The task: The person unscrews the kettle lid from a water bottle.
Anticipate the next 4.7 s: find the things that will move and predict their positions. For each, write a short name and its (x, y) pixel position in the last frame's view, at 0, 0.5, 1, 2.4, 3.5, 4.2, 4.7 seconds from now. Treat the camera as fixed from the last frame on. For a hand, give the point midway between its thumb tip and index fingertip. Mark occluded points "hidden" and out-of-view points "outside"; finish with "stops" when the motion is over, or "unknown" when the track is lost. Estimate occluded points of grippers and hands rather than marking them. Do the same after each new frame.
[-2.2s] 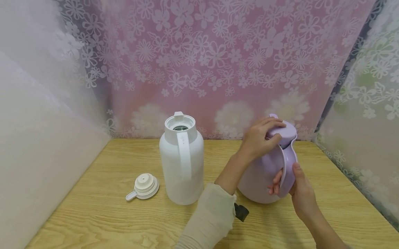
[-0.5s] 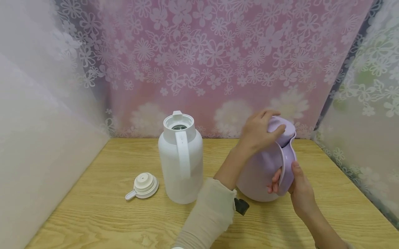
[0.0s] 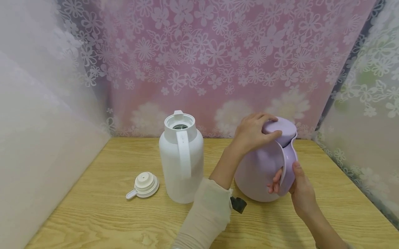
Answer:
left hand: (282, 126) (285, 129) (276, 126) (270, 126) (287, 132) (279, 125) (283, 127)

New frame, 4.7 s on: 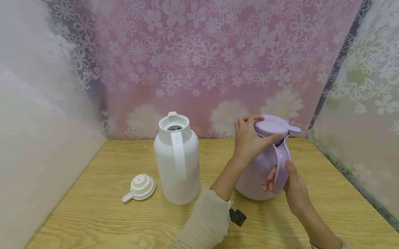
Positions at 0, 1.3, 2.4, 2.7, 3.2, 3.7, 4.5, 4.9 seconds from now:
purple kettle lid: (272, 127) (272, 127) (269, 112) (263, 112) (250, 117) (239, 129) (228, 152) (225, 161)
left hand: (276, 126) (274, 122) (272, 109) (266, 107) (253, 113) (242, 125) (231, 148) (228, 157)

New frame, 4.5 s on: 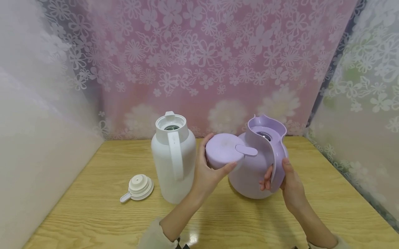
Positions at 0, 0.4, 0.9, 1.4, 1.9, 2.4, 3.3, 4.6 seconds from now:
purple kettle lid: (225, 151) (222, 160) (220, 171) (223, 179) (222, 182) (220, 187) (219, 192) (226, 197)
left hand: (228, 147) (225, 156) (223, 166) (225, 175) (225, 178) (224, 183) (226, 184) (236, 195)

